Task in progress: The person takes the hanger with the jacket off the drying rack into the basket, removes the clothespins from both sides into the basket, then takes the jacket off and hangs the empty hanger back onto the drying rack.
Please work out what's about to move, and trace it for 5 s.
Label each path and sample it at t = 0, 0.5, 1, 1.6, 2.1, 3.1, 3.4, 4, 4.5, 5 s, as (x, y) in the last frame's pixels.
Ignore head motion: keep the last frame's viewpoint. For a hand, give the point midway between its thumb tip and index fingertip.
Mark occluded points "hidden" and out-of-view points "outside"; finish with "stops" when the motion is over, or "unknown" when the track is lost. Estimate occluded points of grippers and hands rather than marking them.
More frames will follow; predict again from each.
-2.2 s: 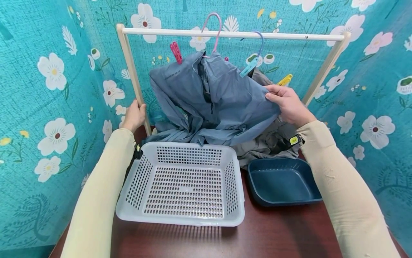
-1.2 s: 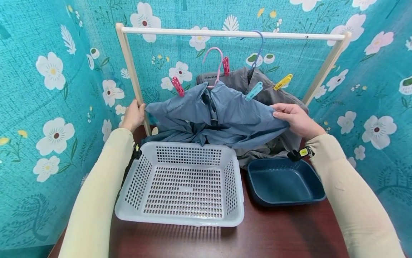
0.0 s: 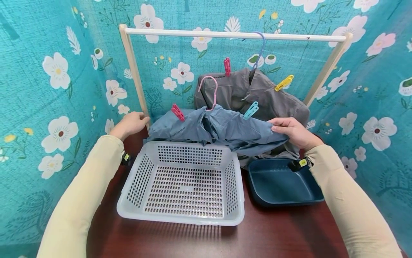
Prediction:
pink hanger: (214, 108) (215, 106) (215, 106) (213, 105) (213, 104) (211, 105) (209, 103) (208, 100) (205, 98) (205, 98)
light blue clothespin: (251, 110) (251, 110) (251, 110) (251, 110) (251, 110) (249, 107) (256, 107) (263, 130) (265, 155) (261, 171)
left hand: (153, 118) (178, 121) (180, 123) (178, 121) (177, 121) (176, 122) (174, 120) (174, 119) (172, 118) unknown
right hand: (271, 127) (271, 126) (272, 125) (267, 123) (260, 106) (255, 101) (262, 101) (268, 122) (267, 148) (263, 163)

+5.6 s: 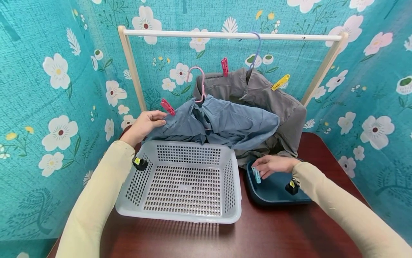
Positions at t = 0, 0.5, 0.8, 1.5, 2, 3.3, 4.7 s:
blue jacket: (214, 123) (214, 123) (214, 123) (215, 124) (215, 126) (216, 134) (206, 131)
pink hanger: (203, 98) (203, 100) (204, 100) (206, 102) (207, 103) (209, 106) (211, 103)
right hand: (258, 168) (259, 171) (258, 172) (262, 170) (256, 160) (209, 122) (177, 108)

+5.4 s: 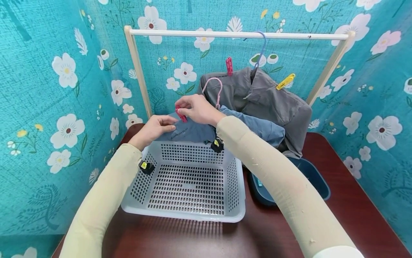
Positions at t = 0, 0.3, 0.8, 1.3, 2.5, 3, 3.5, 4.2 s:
blue jacket: (207, 132) (207, 131) (215, 130) (219, 130) (219, 122) stops
pink hanger: (218, 107) (217, 105) (213, 89) (209, 101) (207, 99) stops
red clothespin: (182, 114) (182, 111) (189, 115) (208, 121) (257, 147) (270, 164) (275, 170) (270, 177)
left hand: (180, 124) (179, 123) (177, 122) (175, 120) stops
right hand: (179, 107) (181, 104) (190, 106) (209, 111) (258, 140) (270, 156) (276, 164) (273, 173)

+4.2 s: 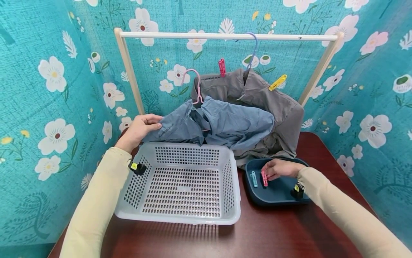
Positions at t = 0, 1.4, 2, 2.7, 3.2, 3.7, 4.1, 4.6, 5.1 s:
pink hanger: (200, 100) (200, 101) (201, 102) (202, 105) (204, 106) (202, 107) (200, 107) (194, 108) (186, 108)
left hand: (166, 121) (166, 122) (167, 122) (167, 124) (167, 125) (166, 124) (167, 123) (175, 119) (172, 113)
right hand: (268, 173) (268, 170) (266, 149) (255, 120) (244, 115) (250, 119) (251, 122) (250, 120) (253, 117)

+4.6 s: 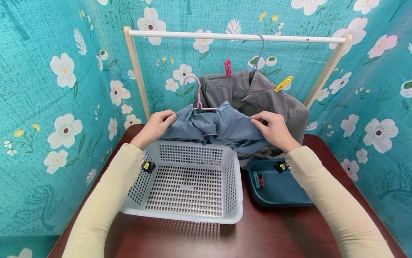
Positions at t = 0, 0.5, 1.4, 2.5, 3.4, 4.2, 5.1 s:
pink hanger: (200, 108) (191, 107) (191, 112) (186, 112) (183, 114) (186, 115) (187, 114)
left hand: (180, 118) (178, 112) (186, 116) (189, 116) (184, 115) (188, 116) (189, 116)
right hand: (255, 120) (258, 118) (254, 119) (249, 119) (252, 111) (239, 120) (255, 122)

